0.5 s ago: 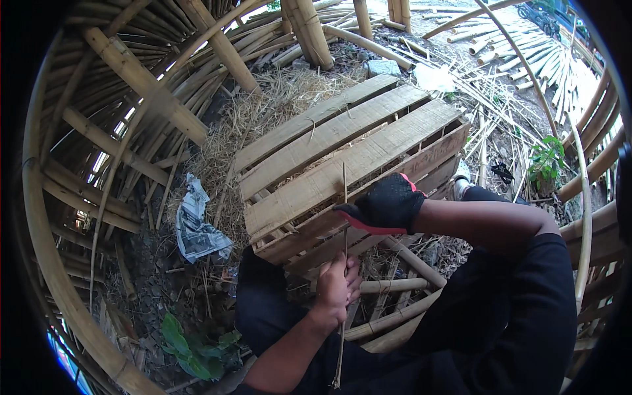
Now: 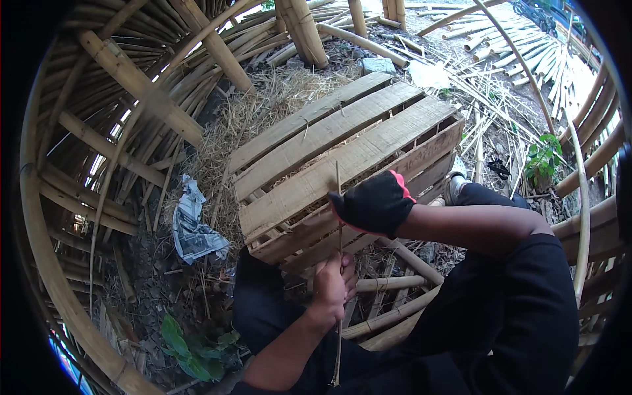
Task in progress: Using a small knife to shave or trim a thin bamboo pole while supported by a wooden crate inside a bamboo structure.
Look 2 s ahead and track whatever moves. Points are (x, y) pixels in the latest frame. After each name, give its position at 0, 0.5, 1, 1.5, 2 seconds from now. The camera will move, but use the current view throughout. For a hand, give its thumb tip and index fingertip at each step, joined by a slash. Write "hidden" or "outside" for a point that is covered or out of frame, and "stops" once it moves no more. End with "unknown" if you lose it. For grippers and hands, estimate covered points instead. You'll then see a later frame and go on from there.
small knife: (338, 197) (340, 220) (342, 221) (343, 204) (343, 235)
right hand: (334, 207)/(363, 213) (340, 197)/(365, 207) (343, 202)/(364, 202) (346, 179)/(363, 180) (343, 228)/(366, 218)

